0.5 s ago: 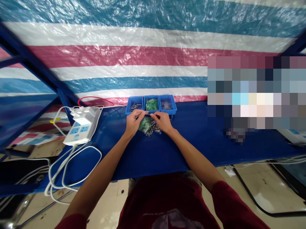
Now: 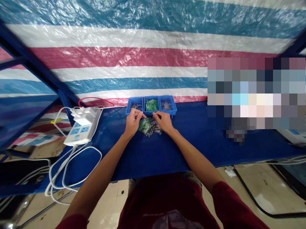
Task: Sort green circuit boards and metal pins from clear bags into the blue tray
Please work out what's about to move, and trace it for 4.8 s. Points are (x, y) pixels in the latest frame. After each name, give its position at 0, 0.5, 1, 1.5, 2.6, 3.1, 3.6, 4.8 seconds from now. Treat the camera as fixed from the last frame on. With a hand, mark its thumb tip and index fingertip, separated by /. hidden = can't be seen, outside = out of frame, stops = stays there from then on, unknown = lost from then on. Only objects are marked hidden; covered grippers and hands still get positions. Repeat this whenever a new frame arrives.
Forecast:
metal pin: (143, 116) (148, 117) (148, 116) (137, 106) hidden hidden hidden hidden
green circuit board in clear bag: (145, 125) (145, 125) (145, 125) (145, 125) (147, 123) (147, 117) (148, 115) (151, 104)
left hand: (143, 112)/(141, 114) (146, 116)/(148, 115) (147, 117)/(148, 116) (136, 107)/(138, 112) (148, 125)/(144, 123) (150, 119)/(147, 115) (147, 115)/(144, 112) (153, 105)/(151, 100)
right hand: (153, 113)/(153, 119) (154, 112)/(154, 117) (151, 115)/(150, 119) (154, 111)/(155, 120) (150, 121)/(151, 122) (150, 116)/(153, 120) (154, 115)/(149, 111) (158, 110)/(155, 113)

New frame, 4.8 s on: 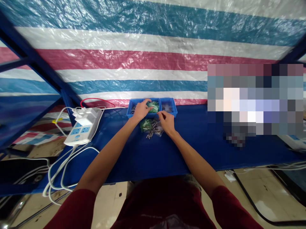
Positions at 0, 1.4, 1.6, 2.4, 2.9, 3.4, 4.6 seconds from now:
left hand: (153, 107)/(152, 102) (151, 112)/(152, 111) (151, 112)/(152, 113) (150, 114)/(152, 114) (150, 113)/(152, 113) (145, 115)/(148, 115) (146, 117)/(146, 121)
right hand: (159, 112)/(156, 115) (159, 108)/(157, 109) (156, 103)/(155, 106) (157, 109)/(154, 110) (161, 112)/(156, 112) (157, 121)/(155, 121) (151, 118)/(150, 118)

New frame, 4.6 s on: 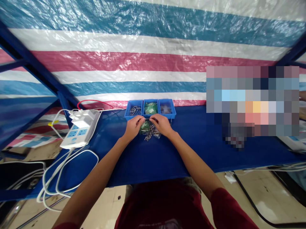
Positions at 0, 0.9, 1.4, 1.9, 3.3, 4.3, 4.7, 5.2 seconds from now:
green circuit board in clear bag: (145, 127) (145, 127) (145, 127) (145, 127) (147, 121) stops
left hand: (144, 118)/(145, 122) (144, 117)/(145, 119) (145, 119)/(147, 119) (145, 118)/(146, 119) (147, 122)/(149, 117) (145, 116)/(147, 116) (149, 120)/(146, 122) (147, 119)/(143, 113)

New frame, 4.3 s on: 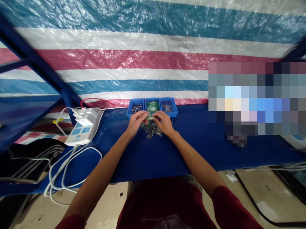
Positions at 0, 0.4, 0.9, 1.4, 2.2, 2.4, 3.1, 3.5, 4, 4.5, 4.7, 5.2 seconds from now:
green circuit board in clear bag: (150, 116) (148, 119) (149, 118) (148, 118) (155, 106) (155, 108) (152, 107) stops
left hand: (147, 114)/(148, 114) (150, 119)/(147, 120) (149, 117)/(145, 111) (151, 118)/(147, 119) (152, 105)/(154, 105) (155, 106)/(157, 102) (148, 117)/(150, 117) (149, 126)/(150, 124) (149, 125)/(150, 125) (150, 125)/(150, 125) (150, 124)/(150, 125) (149, 121)/(150, 122)
right hand: (153, 118)/(151, 117) (151, 117)/(155, 123) (152, 120)/(149, 113) (152, 116)/(155, 121) (158, 113)/(155, 115) (158, 113)/(155, 116) (153, 123)/(155, 122) (154, 125)/(154, 124) (153, 125)/(154, 124) (153, 124)/(154, 123) (154, 123)/(154, 123) (153, 119)/(153, 120)

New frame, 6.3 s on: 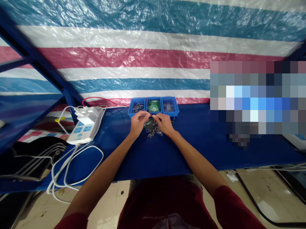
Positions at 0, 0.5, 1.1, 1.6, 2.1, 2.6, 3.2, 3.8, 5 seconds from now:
metal pin: (152, 115) (145, 117) (150, 118) (149, 117) hidden hidden hidden hidden hidden
small clear plastic bag: hidden hidden hidden hidden hidden (162, 125) (162, 125) (162, 124) (153, 117)
left hand: (150, 114)/(148, 115) (146, 112)/(145, 113) (151, 117)/(147, 114) (149, 116)/(148, 119) (137, 108)/(136, 108) (152, 125)/(150, 121) (151, 125)/(151, 124) (152, 126)/(152, 124) (152, 118)/(151, 118)
right hand: (152, 115)/(155, 123) (154, 114)/(156, 123) (151, 119)/(149, 121) (152, 117)/(153, 121) (157, 116)/(154, 117) (163, 119)/(165, 117) (170, 120)/(170, 119) (163, 120)/(168, 119) (154, 116)/(153, 117)

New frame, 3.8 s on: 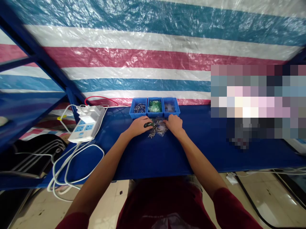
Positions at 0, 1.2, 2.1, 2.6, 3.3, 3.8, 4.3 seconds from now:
small clear plastic bag: (163, 124) (154, 117) (154, 118) (154, 117) (159, 121) hidden hidden
green circuit board in clear bag: (149, 124) (149, 124) (149, 124) (149, 124) (150, 122) (151, 117) (152, 115)
left hand: (152, 127)/(152, 124) (153, 118)/(152, 118) (154, 118)/(151, 118) (153, 117)/(151, 118) (153, 125)/(151, 121) (150, 116)/(150, 115) (151, 116)/(148, 111)
right hand: (164, 120)/(169, 120) (155, 116)/(155, 117) (157, 116)/(153, 116) (154, 117)/(155, 121) (161, 117)/(158, 116) (155, 118)/(154, 117) (156, 116)/(154, 114)

